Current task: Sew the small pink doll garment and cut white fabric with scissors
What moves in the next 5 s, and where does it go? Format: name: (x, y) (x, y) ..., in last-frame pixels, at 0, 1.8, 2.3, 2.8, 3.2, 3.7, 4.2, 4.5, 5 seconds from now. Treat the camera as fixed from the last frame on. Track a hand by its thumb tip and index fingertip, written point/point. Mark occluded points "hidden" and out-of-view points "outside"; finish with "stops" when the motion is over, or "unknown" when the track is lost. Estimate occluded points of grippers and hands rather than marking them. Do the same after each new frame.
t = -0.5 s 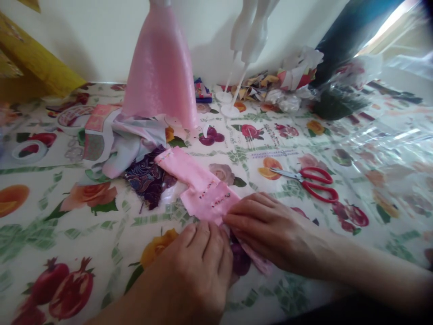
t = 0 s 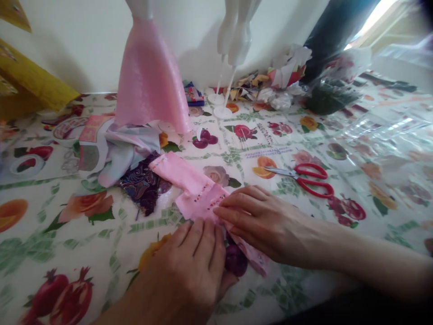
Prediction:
tiny rhinestone strip: hidden (257, 133) (256, 132) (257, 136) (258, 141) (259, 147) (224, 184) (205, 208) (203, 209)
right hand: (231, 230)/(218, 219) (268, 137)/(264, 142) (268, 141)/(264, 143) (265, 141)/(266, 144) (266, 140)/(267, 143) (262, 145)/(265, 149) (232, 181)/(236, 184) (214, 204)/(219, 208) (212, 208)/(213, 211)

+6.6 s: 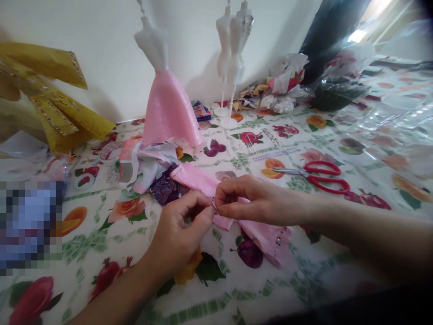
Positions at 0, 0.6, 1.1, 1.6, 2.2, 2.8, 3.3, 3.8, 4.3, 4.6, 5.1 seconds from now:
tiny rhinestone strip: (214, 206) (220, 215) (271, 141) (259, 142) (256, 140) hidden hidden hidden hidden hidden hidden
left hand: (212, 207)/(214, 217) (201, 194)/(201, 205) (212, 198)/(210, 200) (208, 203)/(207, 200) (212, 206)/(211, 202) (215, 203)/(215, 204) (207, 193)/(215, 192) (210, 197)/(220, 197) (212, 199)/(221, 215) (211, 199)/(219, 214) (211, 198)/(217, 211)
right hand: (224, 213)/(230, 217) (224, 215)/(231, 221) (272, 139)/(277, 146) (265, 145)/(267, 148) (267, 143)/(267, 144) (268, 139)/(276, 137) (233, 182)/(232, 187) (221, 192)/(218, 196) (219, 197)/(220, 200) stops

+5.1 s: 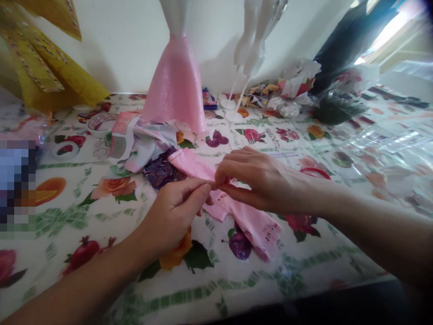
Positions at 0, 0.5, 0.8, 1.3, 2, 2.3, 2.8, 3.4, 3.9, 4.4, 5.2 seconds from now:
left hand: (212, 186)/(215, 200) (210, 185)/(213, 201) (212, 185)/(217, 200) (220, 212)/(230, 204) (210, 234)/(217, 227) (222, 242)/(232, 219) (222, 244)/(231, 222) (221, 214)/(208, 220) (206, 194)/(197, 198) (203, 193)/(194, 197) (196, 181)/(188, 188)
right hand: (223, 185)/(221, 188) (221, 185)/(221, 186) (219, 185)/(220, 186) (247, 212)/(246, 216) unknown

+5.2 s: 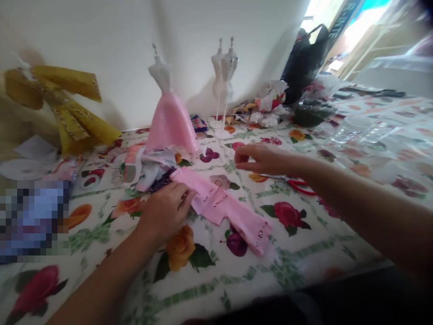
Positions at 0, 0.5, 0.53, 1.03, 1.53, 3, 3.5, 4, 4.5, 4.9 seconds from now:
small pink doll top with rhinestones: (216, 200) (216, 200) (216, 200) (216, 200) (216, 198) (215, 209) (210, 224) (202, 186) (187, 179) (185, 186)
left hand: (193, 192)/(188, 199) (200, 204)/(203, 205) (199, 204)/(202, 205) (196, 197)/(195, 200) (201, 188)/(206, 176) unknown
right hand: (238, 165)/(240, 166) (224, 234)/(212, 209) (225, 235)/(212, 209) (237, 200)/(231, 191) (231, 196)/(233, 196) (237, 187)/(242, 182) (242, 242)/(238, 222) (241, 160)/(242, 165) (207, 146)/(198, 137) (200, 169)/(187, 157)

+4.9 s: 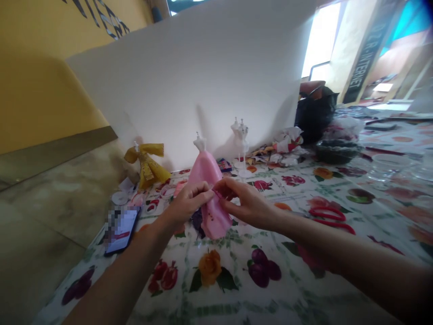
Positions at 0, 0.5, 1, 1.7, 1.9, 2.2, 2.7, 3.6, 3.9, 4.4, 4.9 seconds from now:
small pink doll top with rhinestones: (214, 212) (212, 221) (225, 225) (234, 239) stops
left hand: (215, 192)/(207, 201) (220, 203)/(211, 210) (230, 209)/(221, 216) (233, 264)/(228, 254) (232, 265)/(228, 261) (224, 255)/(222, 261) (220, 253)/(227, 248) (224, 249)/(225, 254) (228, 255)/(228, 254) (227, 251)/(230, 237) (234, 261)/(229, 232)
right hand: (222, 202)/(215, 195) (228, 191)/(225, 194) (237, 217)/(245, 219) (252, 256)/(250, 255) (249, 251)/(248, 255) (250, 245)/(251, 250) (249, 238)/(250, 236) (245, 236)/(252, 246) (245, 260)/(245, 254) (247, 242)/(236, 234) (245, 249)/(233, 232)

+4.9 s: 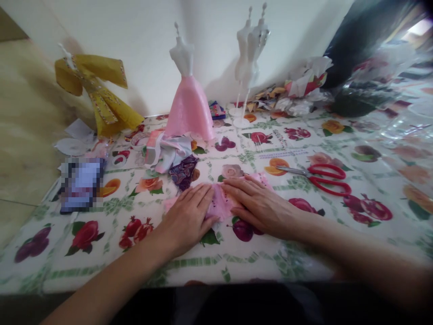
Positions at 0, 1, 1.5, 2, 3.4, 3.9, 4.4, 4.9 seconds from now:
left hand: (218, 218)/(215, 189) (217, 214)/(219, 189) (218, 216)/(221, 189) (221, 217)/(224, 192) (212, 115)/(212, 111) (188, 37)/(173, 10) (188, 31)/(193, 35) (184, 18)/(192, 17)
right hand: (232, 207)/(220, 189) (238, 203)/(217, 190) (243, 206)/(219, 195) (240, 212)/(223, 217) (244, 207)/(230, 198) (247, 207)/(230, 201) (253, 204)/(230, 203) (252, 204)/(229, 204)

